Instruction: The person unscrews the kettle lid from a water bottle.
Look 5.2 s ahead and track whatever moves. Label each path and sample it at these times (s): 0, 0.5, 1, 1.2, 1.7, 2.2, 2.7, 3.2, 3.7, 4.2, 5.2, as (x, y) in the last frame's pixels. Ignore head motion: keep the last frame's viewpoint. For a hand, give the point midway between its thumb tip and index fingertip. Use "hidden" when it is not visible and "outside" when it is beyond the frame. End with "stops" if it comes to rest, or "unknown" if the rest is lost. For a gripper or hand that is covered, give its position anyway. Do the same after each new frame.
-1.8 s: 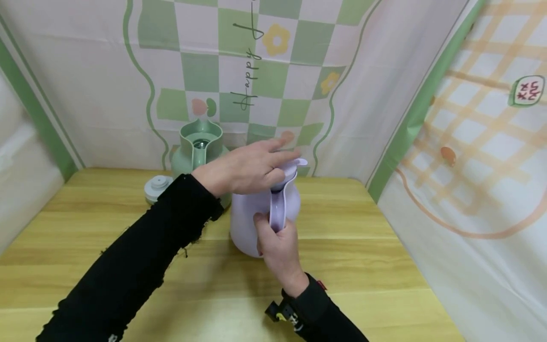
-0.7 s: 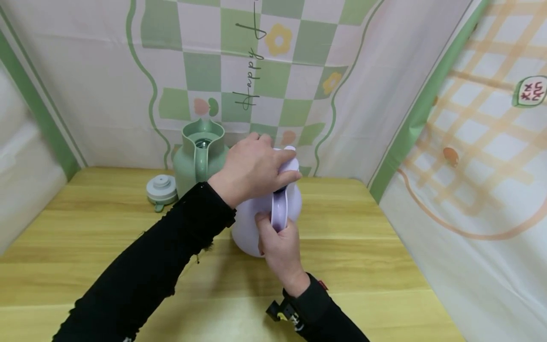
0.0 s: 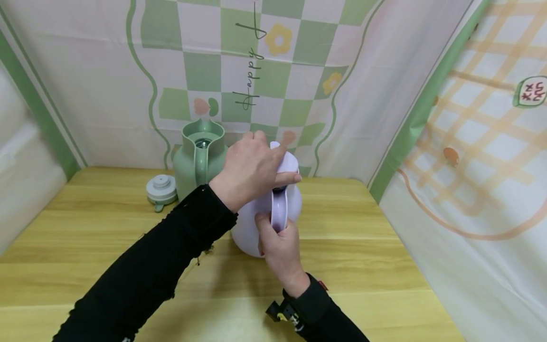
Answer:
left hand: (307, 159) (304, 159) (304, 157) (302, 161) (305, 162) (304, 164) (307, 153) (291, 167) (293, 169) (304, 152) (304, 153)

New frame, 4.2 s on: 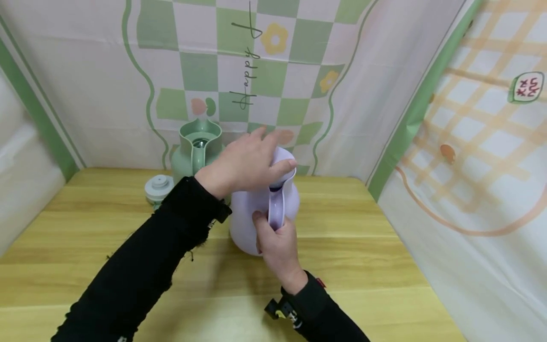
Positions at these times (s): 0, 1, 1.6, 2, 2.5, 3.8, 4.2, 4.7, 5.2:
purple kettle: (265, 207) (265, 207) (265, 207) (265, 207) (265, 207) (266, 204) (268, 201) (273, 197) (278, 194)
purple and white kettle lid: (275, 161) (275, 161) (276, 158) (275, 151) (277, 141) (255, 138) (245, 141) (240, 151) (240, 158)
left hand: (301, 151) (301, 151) (301, 149) (300, 145) (292, 127) (257, 125) (244, 126) (242, 138) (239, 149)
right hand: (271, 226) (271, 226) (271, 225) (270, 226) (270, 226) (275, 223) (280, 219) (286, 214) (292, 208)

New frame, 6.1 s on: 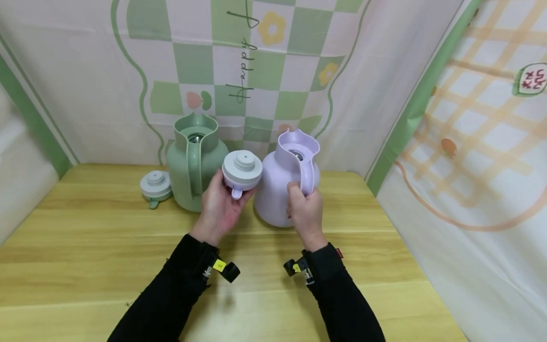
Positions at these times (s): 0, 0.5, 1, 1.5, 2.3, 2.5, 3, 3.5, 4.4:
purple kettle: (286, 181) (290, 178) (293, 178) (295, 176) (298, 173) (299, 172) (299, 169) stops
purple and white kettle lid: (242, 170) (243, 177) (245, 184) (246, 184) (248, 185) stops
left hand: (241, 165) (253, 179) (256, 189) (258, 192) (262, 195) (263, 195) (265, 197) (263, 202) (259, 206)
right hand: (304, 193) (309, 190) (311, 189) (312, 188) (316, 182) (317, 182) (318, 178) stops

